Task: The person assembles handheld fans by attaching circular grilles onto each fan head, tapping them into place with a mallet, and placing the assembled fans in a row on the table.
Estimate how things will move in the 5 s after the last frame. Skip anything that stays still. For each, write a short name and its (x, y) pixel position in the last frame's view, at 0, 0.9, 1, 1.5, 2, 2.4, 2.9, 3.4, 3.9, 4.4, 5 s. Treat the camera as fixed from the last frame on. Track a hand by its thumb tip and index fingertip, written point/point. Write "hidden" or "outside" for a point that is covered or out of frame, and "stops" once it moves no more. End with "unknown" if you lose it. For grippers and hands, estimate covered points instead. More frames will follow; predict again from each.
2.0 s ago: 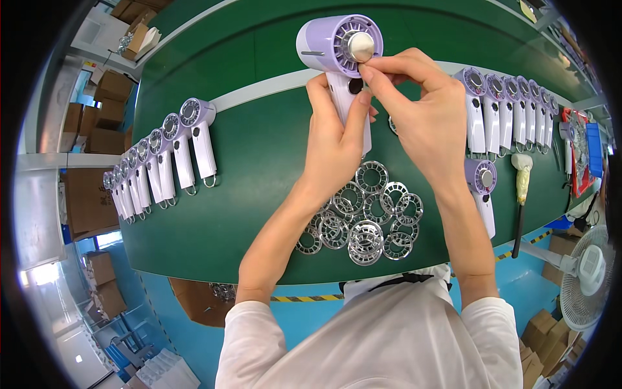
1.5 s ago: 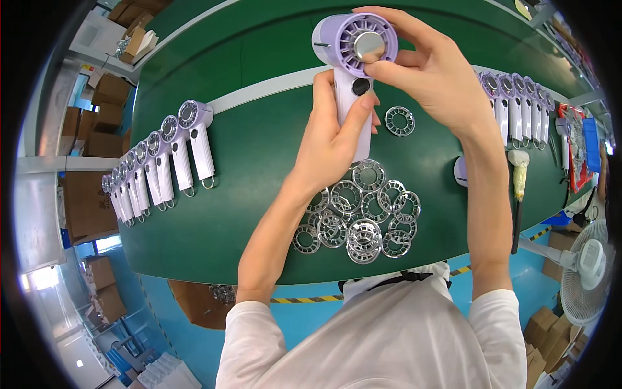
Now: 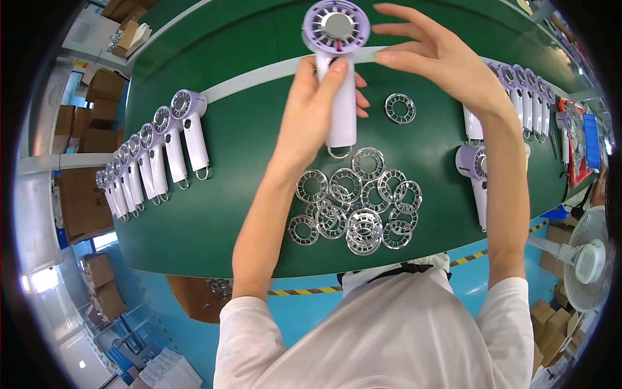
purple and white handheld fan: (337, 76) (347, 84) (347, 85) (338, 80) (339, 78) (336, 76) (334, 75) (332, 99) (313, 114) (311, 115) (308, 116)
round chrome fan grille: (399, 108) (358, 34) (357, 37) (361, 35) (359, 36) (355, 39) (363, 45) (348, 67) (335, 81) (332, 83) (329, 84)
tape-wrapped mallet with black handle: (520, 187) (520, 187) (520, 187) (520, 187) (520, 187) (520, 187) (520, 187) (520, 187) (558, 173) (372, 64) (390, 57)
left hand: (341, 58)/(343, 65) (364, 73)/(353, 78) (372, 74)/(360, 77) (367, 66)/(351, 73) (347, 54)/(353, 79) (341, 54)/(352, 78) (338, 58)/(344, 82) (322, 69)/(328, 100) (326, 87)/(321, 111) (328, 88)/(319, 107) (325, 88)/(316, 108)
right hand: (385, 65)/(366, 4) (376, 26)/(387, 24) (373, 29)/(385, 28) (376, 27)/(391, 21) (376, 30)/(394, 24) (380, 32)/(398, 23) (371, 53)/(364, 15) (467, 100)/(473, 78) (547, 195)/(539, 193) (416, 78)/(409, 59) (421, 80)/(415, 62)

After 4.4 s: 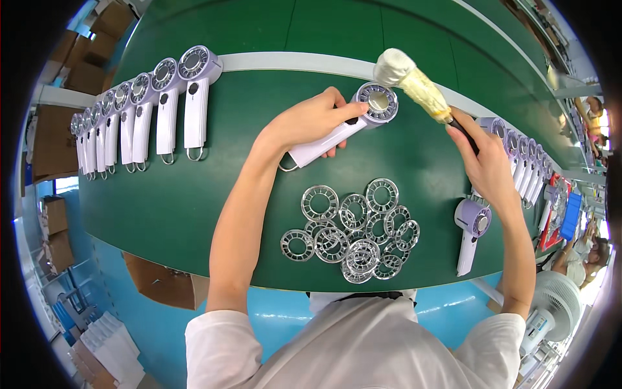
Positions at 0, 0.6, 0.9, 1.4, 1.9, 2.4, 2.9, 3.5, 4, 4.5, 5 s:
purple and white handheld fan: (342, 126) (339, 126) (338, 126) (336, 125) (336, 125) (337, 124) (337, 123) (254, 83) (226, 96) stops
purple and white handheld fan: (486, 157) (486, 157) (486, 157) (486, 157) (486, 157) (486, 157) (486, 157) (486, 157) (486, 157) (476, 140) (420, 111)
round chrome fan grille: (376, 102) (373, 102) (373, 101) (371, 100) (371, 100) (372, 100) (372, 100) (263, 46) (228, 58) stops
round chrome fan grille: (407, 234) (407, 234) (407, 234) (407, 234) (407, 234) (407, 234) (407, 234) (407, 234) (407, 234) (407, 234) (413, 214)
tape-wrapped mallet with black handle: (439, 110) (456, 110) (468, 116) (454, 137) (447, 151) (451, 151) (441, 124) (529, 214) (494, 249) (502, 245) (502, 245)
left hand: (368, 105)/(345, 117) (366, 104)/(341, 117) (366, 105)/(341, 116) (365, 103)/(341, 116) (365, 103)/(342, 115) (365, 104)/(342, 116) (364, 102)/(342, 114) (273, 77)/(241, 73) (373, 85)/(352, 77) (480, 141)/(457, 121) (422, 89)/(408, 80)
right hand: (456, 129)/(454, 108) (460, 133)/(459, 113) (463, 140)/(465, 119) (457, 160)/(460, 139) (453, 171)/(458, 150) (457, 170)/(460, 151) (440, 146)/(443, 126) (513, 229)/(516, 220) (486, 261)/(491, 259) (454, 243)/(468, 234) (421, 216)/(424, 206)

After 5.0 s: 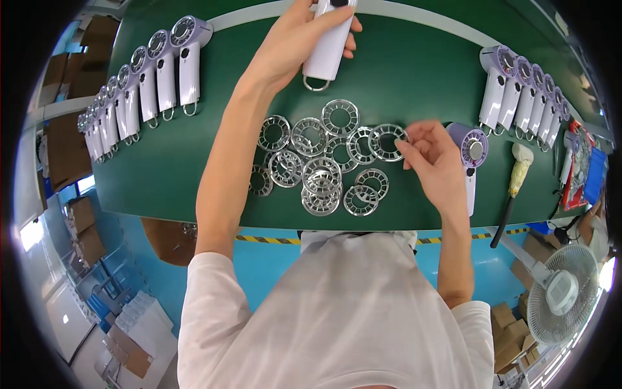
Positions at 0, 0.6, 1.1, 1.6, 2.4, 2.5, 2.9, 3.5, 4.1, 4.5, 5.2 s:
purple and white handheld fan: (333, 15) (338, 17) (347, 20) (344, 14) (347, 14) (347, 13) (349, 13) (347, 13) (323, 9) (318, 7) (335, 30)
round chrome fan grille: (388, 142) (452, 43) (405, 49) (405, 49) (405, 49) (405, 49) (405, 49) (405, 49) (405, 49) (411, 60) outside
left hand: (354, 1)/(349, 0) (361, 28)/(355, 17) (367, 32)/(358, 21) (371, 29)/(355, 15) (372, 35)/(357, 12) (374, 37)/(358, 16) (375, 32)/(364, 14) (373, 35)/(362, 15) (350, 12)/(341, 10) (342, 6)/(336, 4) (373, 32)/(356, 31)
right hand: (400, 145)/(404, 134) (465, 39)/(464, 28) (403, 11)/outside (388, 15)/(394, 5) outside (385, 2)/outside (390, 4)/outside (385, 4)/outside outside (418, 58)/(420, 46) outside

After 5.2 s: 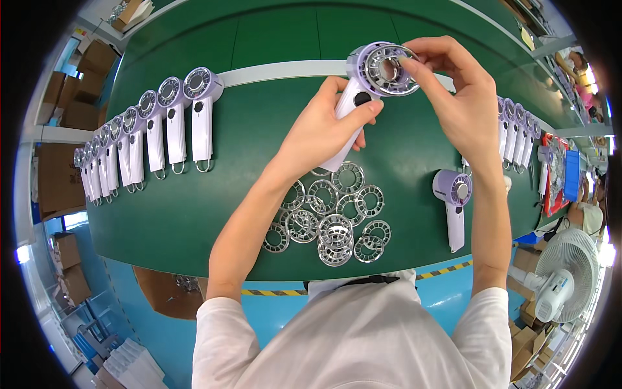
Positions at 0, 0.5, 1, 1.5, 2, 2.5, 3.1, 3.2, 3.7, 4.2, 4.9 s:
purple and white handheld fan: (357, 105) (359, 103) (362, 106) (323, 115) (312, 123) stops
round chrome fan grille: (393, 70) (394, 79) (396, 90) (338, 85) (340, 95) stops
tape-wrapped mallet with black handle: (502, 215) (502, 215) (502, 215) (502, 215) (517, 161) (373, 74) (391, 97) (392, 81) (399, 100) (413, 116) (414, 112)
left hand: (380, 103)/(361, 98) (372, 86)/(360, 102) (375, 99)/(359, 107) (328, 91)/(322, 112) (333, 100)/(319, 119) (334, 100)/(318, 113) stops
right hand: (407, 67)/(408, 52) (408, 73)/(408, 59) (400, 111)/(386, 54) (498, 178)/(506, 173) (507, 183)/(501, 178) (417, 102)/(413, 83) (420, 115)/(416, 97) (418, 108)/(415, 89) (419, 121)/(418, 105) (427, 139)/(428, 122) (427, 132)/(428, 113)

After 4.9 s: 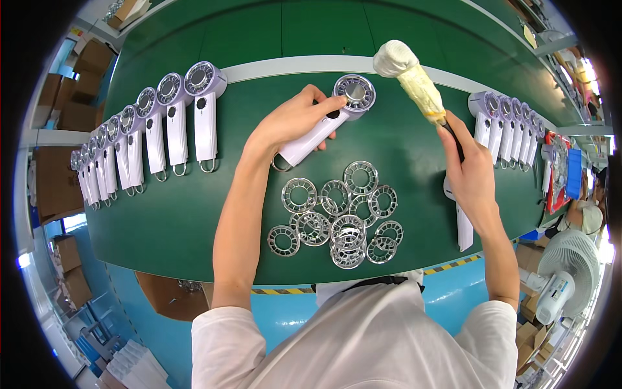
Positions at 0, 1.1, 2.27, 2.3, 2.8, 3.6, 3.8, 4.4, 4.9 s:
purple and white handheld fan: (326, 121) (345, 98) (241, 108) stops
purple and white handheld fan: (464, 216) (464, 216) (463, 197) (462, 192) (360, 146) (384, 160) (391, 166) (418, 174) (428, 178)
round chrome fan grille: (354, 92) (367, 76) (236, 71) stops
round chrome fan grille: (383, 201) (383, 201) (383, 201) (383, 201) (382, 201) (415, 180) (419, 184) (460, 158) (456, 161)
tape-wrapped mallet with black handle: (436, 113) (509, 179) (508, 215) stops
left hand: (347, 98)/(326, 110) (358, 89)/(340, 78) (303, 112)/(281, 109) (338, 129)/(323, 126) (351, 127)/(340, 125) (384, 146)/(361, 143) (393, 155)/(366, 148) (417, 169)/(389, 155) (427, 178)/(399, 161)
right hand: (442, 132)/(442, 113) (500, 192)/(501, 186) (440, 215)/(457, 198) (437, 212)/(454, 194) (392, 210)/(398, 188) (423, 193)/(430, 170) (424, 180)/(429, 162) (462, 158)/(469, 135) (465, 148)/(475, 135)

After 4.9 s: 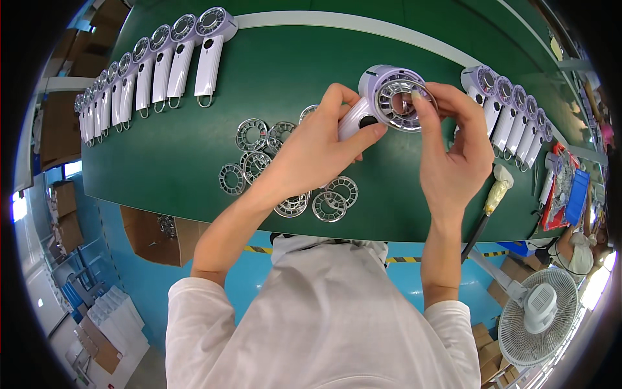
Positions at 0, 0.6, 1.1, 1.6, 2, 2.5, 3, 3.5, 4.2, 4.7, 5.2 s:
purple and white handheld fan: (365, 117) (371, 109) (374, 112) (373, 109) (374, 110) (375, 112) (374, 113) (376, 114) (374, 113) (383, 122) (389, 114)
round chrome fan grille: (405, 104) (436, 71) (436, 71) (436, 71) (436, 71) (436, 71) (436, 71) (436, 71) (436, 71) (475, 119) (499, 101)
left hand: (384, 131)/(359, 112) (389, 119)/(361, 101) (391, 122)/(363, 104) (392, 119)/(365, 103) (390, 120)/(366, 105) (393, 121)/(367, 106) (393, 122)/(367, 106) (393, 125)/(367, 109) (391, 121)/(366, 106) (403, 126)/(377, 110) (409, 127)/(381, 108)
right hand: (428, 98)/(439, 83) (399, 111)/(425, 70) (399, 109)/(423, 72) (400, 111)/(418, 73) (398, 109)/(418, 73) (402, 110)/(421, 73) (401, 111)/(423, 73) (402, 113)/(423, 75) (402, 111)/(422, 77) (481, 118)/(487, 106) (477, 111)/(487, 88)

